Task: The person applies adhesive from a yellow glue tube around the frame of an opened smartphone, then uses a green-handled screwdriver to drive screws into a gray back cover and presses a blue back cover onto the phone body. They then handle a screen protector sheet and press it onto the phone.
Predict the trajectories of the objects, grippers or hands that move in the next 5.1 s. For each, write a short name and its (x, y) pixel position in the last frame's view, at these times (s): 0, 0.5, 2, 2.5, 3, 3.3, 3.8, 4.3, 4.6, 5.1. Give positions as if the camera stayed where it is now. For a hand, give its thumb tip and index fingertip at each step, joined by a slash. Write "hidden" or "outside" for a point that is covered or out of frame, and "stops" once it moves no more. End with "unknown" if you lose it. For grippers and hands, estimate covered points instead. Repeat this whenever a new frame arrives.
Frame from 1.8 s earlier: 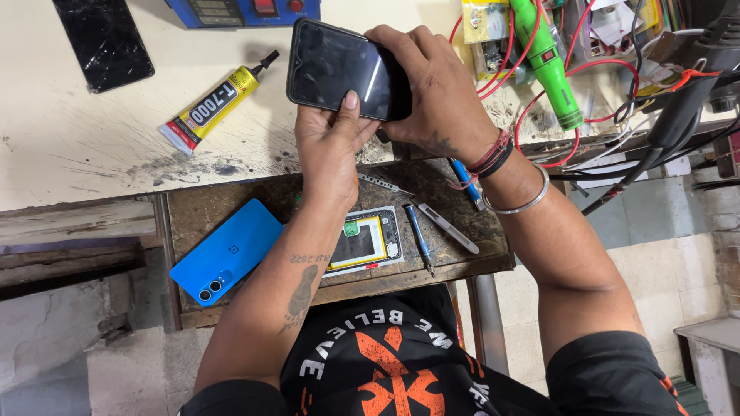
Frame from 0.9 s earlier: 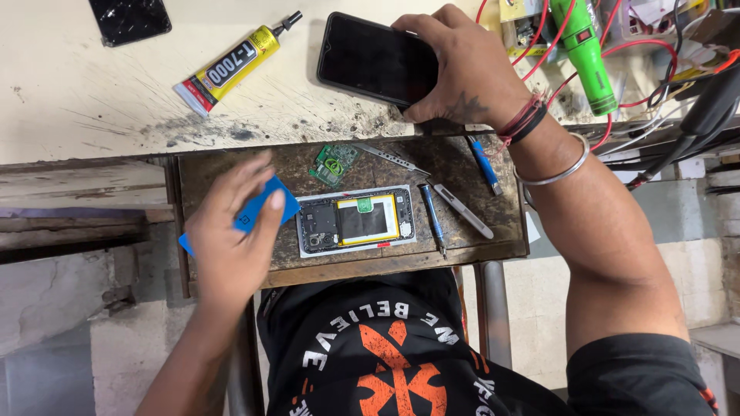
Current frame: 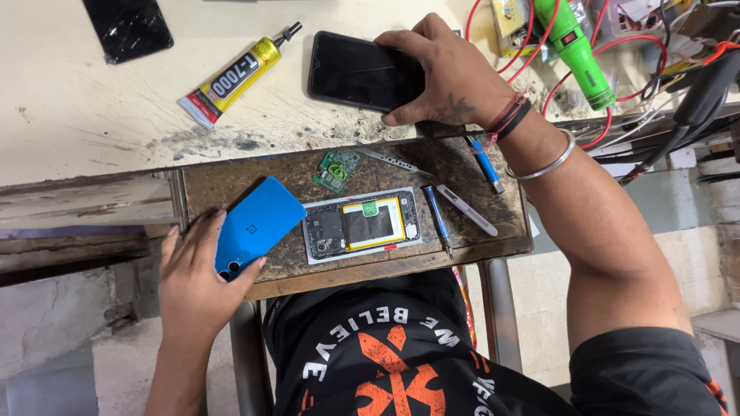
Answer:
black smartphone in a black case: (368, 74) (366, 100) (393, 118) stops
blue phone back cover: (256, 226) (289, 230) (355, 226) stops
left hand: (260, 261)/(220, 213) (287, 266)/(255, 210) (331, 271)/(304, 194) (333, 268)/(308, 194) (334, 270)/(311, 198) (331, 263)/(314, 201) (330, 266)/(316, 208) (332, 264)/(317, 204) (340, 263)/(328, 200) (338, 262)/(323, 203)
right hand: (393, 125)/(379, 40) (394, 159)/(396, 93) (370, 259)/(343, 247) (369, 257)/(344, 245) (369, 259)/(341, 245) (371, 262)/(337, 247) (376, 265)/(332, 249) stops

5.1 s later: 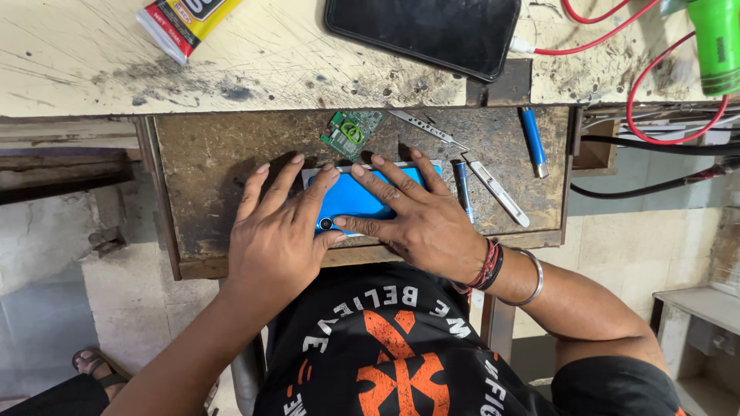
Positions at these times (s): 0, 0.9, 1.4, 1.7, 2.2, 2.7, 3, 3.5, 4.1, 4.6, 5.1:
left hand: (342, 236)/(331, 167) (341, 237)/(325, 170) (340, 238)/(324, 170) (341, 236)/(322, 170) (342, 234)/(325, 169) (334, 236)/(361, 195) (386, 260)/(373, 200) (375, 261)/(354, 200) (364, 257)/(342, 198) (359, 241)/(344, 184) (343, 228)/(338, 190)
right hand: (380, 239)/(334, 221) (407, 238)/(403, 166) (421, 236)/(427, 165) (424, 235)/(432, 164) (432, 233)/(430, 163) (414, 245)/(411, 187) (378, 269)/(392, 196) (389, 258)/(412, 192) (398, 254)/(420, 189) (408, 227)/(420, 189) (381, 196)/(380, 166)

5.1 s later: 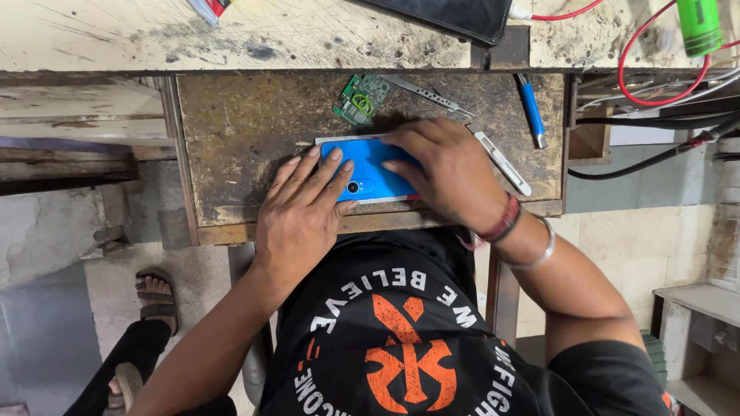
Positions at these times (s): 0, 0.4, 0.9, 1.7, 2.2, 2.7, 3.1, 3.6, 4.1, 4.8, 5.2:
opened smartphone body with printed screen film: hidden hidden hidden hidden hidden hidden hidden (371, 168) (290, 149) (287, 139) (277, 133)
small SIM card tray: hidden outside outside outside outside outside outside outside outside (478, 41) (445, 101)
left hand: (352, 202)/(347, 165) (351, 200)/(348, 165) (351, 192)/(345, 157) (349, 190)/(341, 154) (363, 196)/(363, 139) (360, 192)/(361, 140) (355, 182)/(358, 133) (339, 189)/(344, 146) (335, 197)/(339, 173) (331, 198)/(332, 159) (330, 196)/(335, 162)
right hand: (389, 169)/(388, 139) (359, 142)/(357, 137) (355, 113)/(358, 105) (350, 126)/(353, 122) (420, 172)/(417, 135) (398, 195)/(397, 145) (404, 190)/(398, 145) (436, 184)/(428, 127) outside outside outside

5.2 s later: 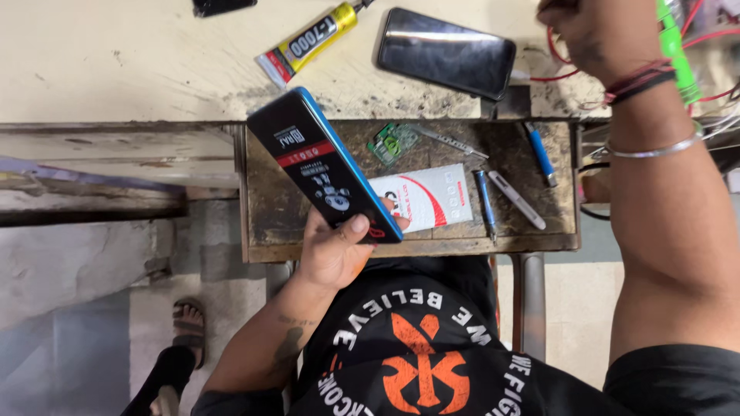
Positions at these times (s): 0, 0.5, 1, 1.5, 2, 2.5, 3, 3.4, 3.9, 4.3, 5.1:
blue phone back cover: hidden hidden hidden hidden hidden hidden hidden (390, 236) (412, 228) (397, 234) (423, 228)
opened smartphone body with printed screen film: (321, 169) (323, 165) (326, 172) (319, 178) (319, 180) (322, 185) (321, 187) (387, 244) (412, 242) (399, 244) (406, 210)
small SIM card tray: (460, 144) (427, 200) (405, 195) (405, 186) (411, 196) (409, 201) hidden hidden hidden hidden hidden
left hand: (362, 222)/(367, 194) (370, 212)/(371, 184) (380, 211)/(376, 185) (374, 210)/(358, 184) (377, 213)/(362, 187) (380, 217)/(365, 191) (379, 221)/(367, 198) (360, 236)/(372, 212) (350, 236)/(382, 206) (370, 239)/(349, 217) (414, 230)/(415, 223)
right hand: (535, 21)/(543, 18) (437, 205)/(440, 194) (419, 205)/(418, 189) (408, 201)/(414, 180) (413, 205)/(425, 193) (416, 210)/(427, 200) (400, 228)/(411, 206) (443, 246)/(466, 196) (461, 234)/(456, 227) (447, 228)/(450, 214) (427, 244)/(428, 221)

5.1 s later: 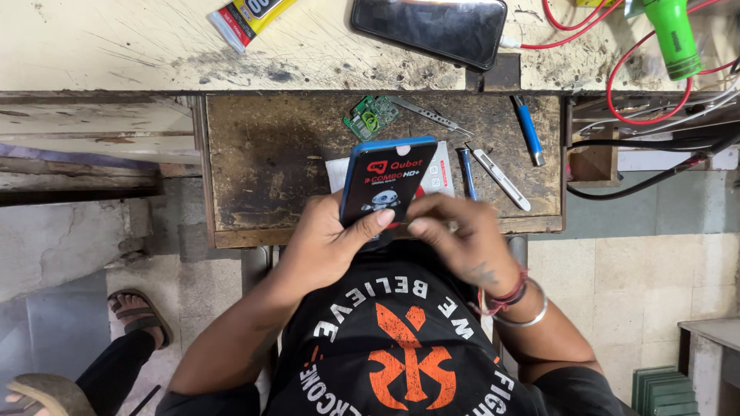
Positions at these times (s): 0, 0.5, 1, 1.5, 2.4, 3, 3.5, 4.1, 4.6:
blue phone back cover: (402, 211) (419, 207) hidden hidden hidden hidden hidden hidden hidden
opened smartphone body with printed screen film: (385, 191) (419, 214) (407, 197) (395, 185) (391, 185) (393, 184) (392, 183) (390, 190) (389, 193)
left hand: (392, 213)/(394, 205) (378, 228)/(396, 199) (376, 205)/(379, 171) (374, 215)/(354, 154) (363, 226)/(359, 154) (370, 221)/(359, 148) (373, 219)/(354, 151) (367, 223)/(348, 154) (366, 230)/(350, 161)
right hand: (408, 227)/(408, 202) (443, 214)/(460, 195) (432, 195)/(456, 169) (422, 185)/(447, 148) (447, 246)/(459, 194) (449, 232)/(455, 186) (449, 224)/(453, 181) (706, 127)/(608, 92) (445, 191)/(439, 178)

